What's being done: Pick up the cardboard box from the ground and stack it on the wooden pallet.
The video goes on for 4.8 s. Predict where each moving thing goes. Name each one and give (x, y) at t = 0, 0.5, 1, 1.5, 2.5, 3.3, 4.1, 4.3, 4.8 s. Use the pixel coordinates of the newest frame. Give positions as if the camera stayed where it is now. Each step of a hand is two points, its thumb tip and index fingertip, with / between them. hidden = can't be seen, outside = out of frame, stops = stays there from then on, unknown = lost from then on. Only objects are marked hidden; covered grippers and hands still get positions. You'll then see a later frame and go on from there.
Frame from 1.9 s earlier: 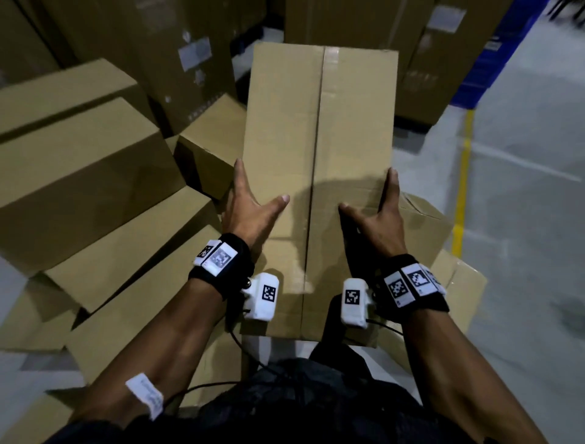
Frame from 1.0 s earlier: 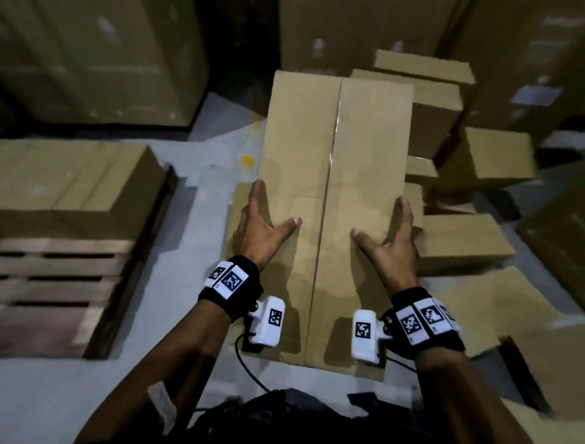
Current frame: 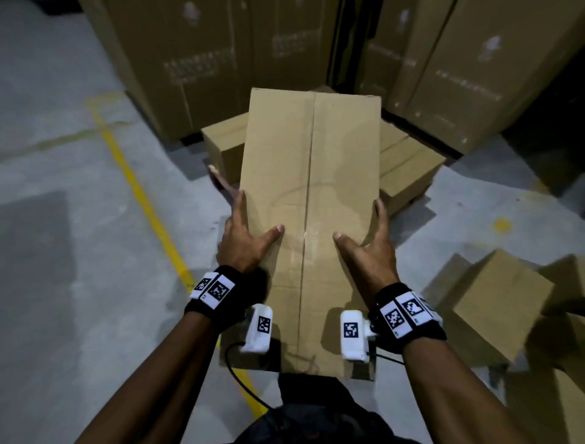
long taped cardboard box: (307, 229) (228, 146) (225, 107) (241, 95) (260, 119) (265, 148) (270, 158) stops
left hand: (280, 223)/(237, 190) (204, 135)/(168, 112) (202, 88)/(178, 70) (221, 68)/(213, 52) (252, 94)/(251, 87) (258, 130)/(254, 125) (264, 142)/(259, 131) (264, 142)/(259, 131) (263, 146)/(263, 135)
right hand: (335, 233)/(380, 196) (249, 141)/(278, 114) (233, 93)/(261, 74) (234, 65)/(266, 60) (266, 104)/(291, 108) (269, 144)/(286, 149) (274, 157)/(289, 161) (275, 157)/(289, 160) (277, 158)/(293, 163)

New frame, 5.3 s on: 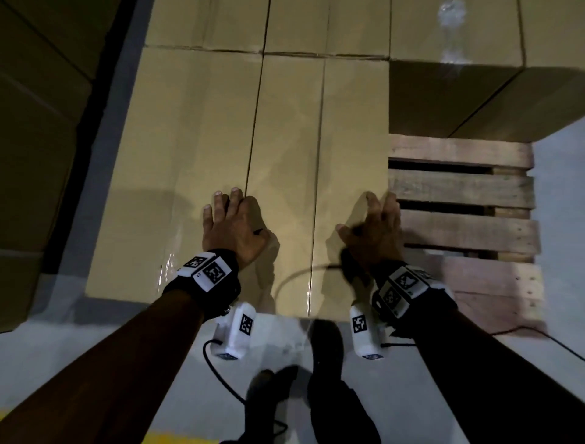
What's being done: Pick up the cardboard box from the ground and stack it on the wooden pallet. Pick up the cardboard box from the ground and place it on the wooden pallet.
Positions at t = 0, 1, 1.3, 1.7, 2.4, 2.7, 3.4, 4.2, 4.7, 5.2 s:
long taped cardboard box: (317, 181) (316, 192) (316, 190) (318, 188) (309, 190) (309, 190) (309, 190) hidden hidden hidden
left hand: (265, 223)/(243, 190) (241, 303)/(249, 258) stops
right hand: (339, 223)/(372, 189) (332, 318)/(345, 271) stops

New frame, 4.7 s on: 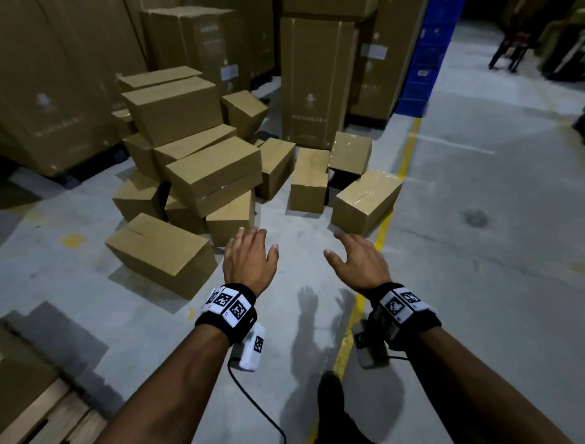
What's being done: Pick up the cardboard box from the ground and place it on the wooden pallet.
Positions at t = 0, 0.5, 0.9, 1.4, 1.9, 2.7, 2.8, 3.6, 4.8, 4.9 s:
long taped cardboard box: (215, 174) (215, 174) (215, 174) (215, 174) (215, 174) (215, 174) (215, 174) (223, 176) (233, 181) (232, 181)
left hand: (275, 244)/(262, 229) (282, 167)/(270, 162) (256, 140)/(246, 138) (238, 122)/(228, 123) (228, 117)/(218, 120) (220, 139)/(206, 138) (221, 144)/(206, 142) (226, 156)/(213, 150) (233, 171)/(226, 186) (232, 171)/(226, 186)
right hand: (327, 248)/(337, 232) (313, 158)/(316, 151) (280, 128)/(283, 125) (258, 114)/(259, 114) (245, 107)/(241, 108) (228, 133)/(223, 132) (224, 138)/(219, 137) (232, 150)/(226, 147) (261, 159)/(251, 159) (260, 158)/(250, 159)

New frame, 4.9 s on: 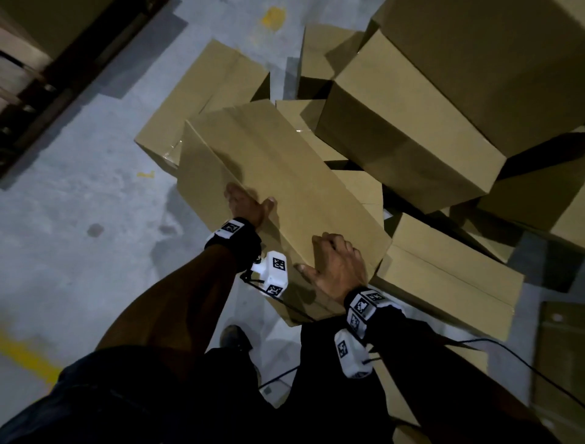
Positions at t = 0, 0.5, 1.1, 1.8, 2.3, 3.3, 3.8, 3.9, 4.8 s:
long taped cardboard box: (279, 201) (275, 208) (277, 206) (199, 159) outside outside outside outside outside
left hand: (270, 198)/(227, 190) (247, 211)/(218, 208) (256, 207)/(220, 208) (143, 172)/(54, 142) unknown
right hand: (301, 265)/(316, 238) (302, 193)/(322, 168) (299, 190)/(313, 154) (226, 156)/(260, 77) outside unknown

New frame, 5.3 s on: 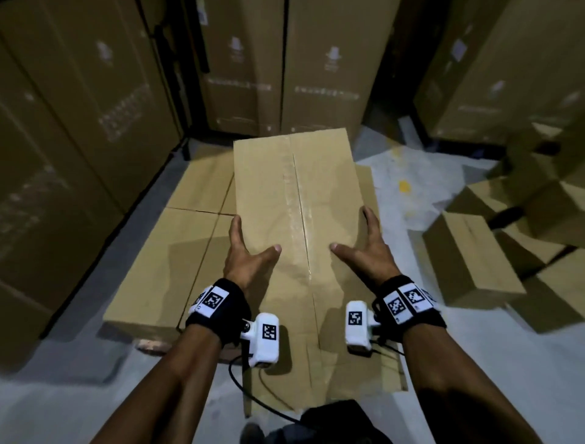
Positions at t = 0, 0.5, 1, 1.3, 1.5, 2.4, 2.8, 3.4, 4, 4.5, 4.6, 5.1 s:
long taped cardboard box: (308, 261) (327, 280) (326, 281) (317, 280) (309, 282) (298, 284) (297, 282) (297, 284) (298, 277) (297, 286) stops
left hand: (278, 249)/(240, 216) (303, 257)/(273, 231) (315, 259)/(282, 245) (307, 263)/(277, 252) (298, 269)/(271, 260) (287, 270)/(262, 260) (285, 271)/(260, 260) (277, 278)/(266, 267) (255, 338)/(263, 308) (261, 344)/(264, 315) stops
right hand: (333, 244)/(367, 205) (351, 261)/(384, 236) (347, 266)/(369, 246) (335, 271)/(357, 255) (327, 276)/(348, 261) (314, 280)/(333, 266) (312, 282)/(331, 268) (310, 283)/(329, 269) (297, 339)/(309, 313) (294, 347)/(305, 321) stops

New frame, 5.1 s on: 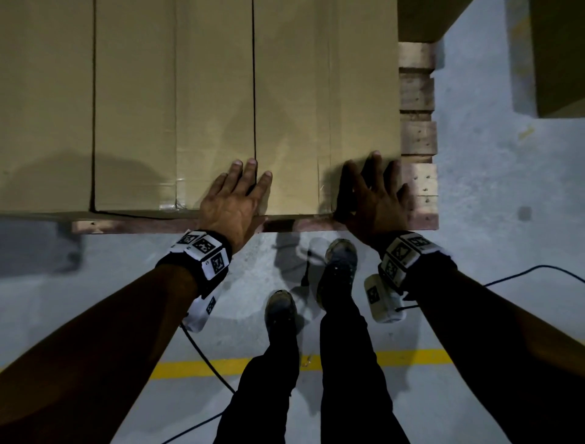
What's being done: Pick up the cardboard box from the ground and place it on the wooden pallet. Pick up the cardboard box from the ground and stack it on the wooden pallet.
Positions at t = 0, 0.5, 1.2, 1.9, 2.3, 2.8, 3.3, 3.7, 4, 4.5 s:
left hand: (267, 213)/(265, 165) (260, 207)/(260, 163) (251, 193)/(236, 137) unknown
right hand: (333, 212)/(353, 162) (328, 209)/(348, 160) (402, 193)/(416, 164) unknown

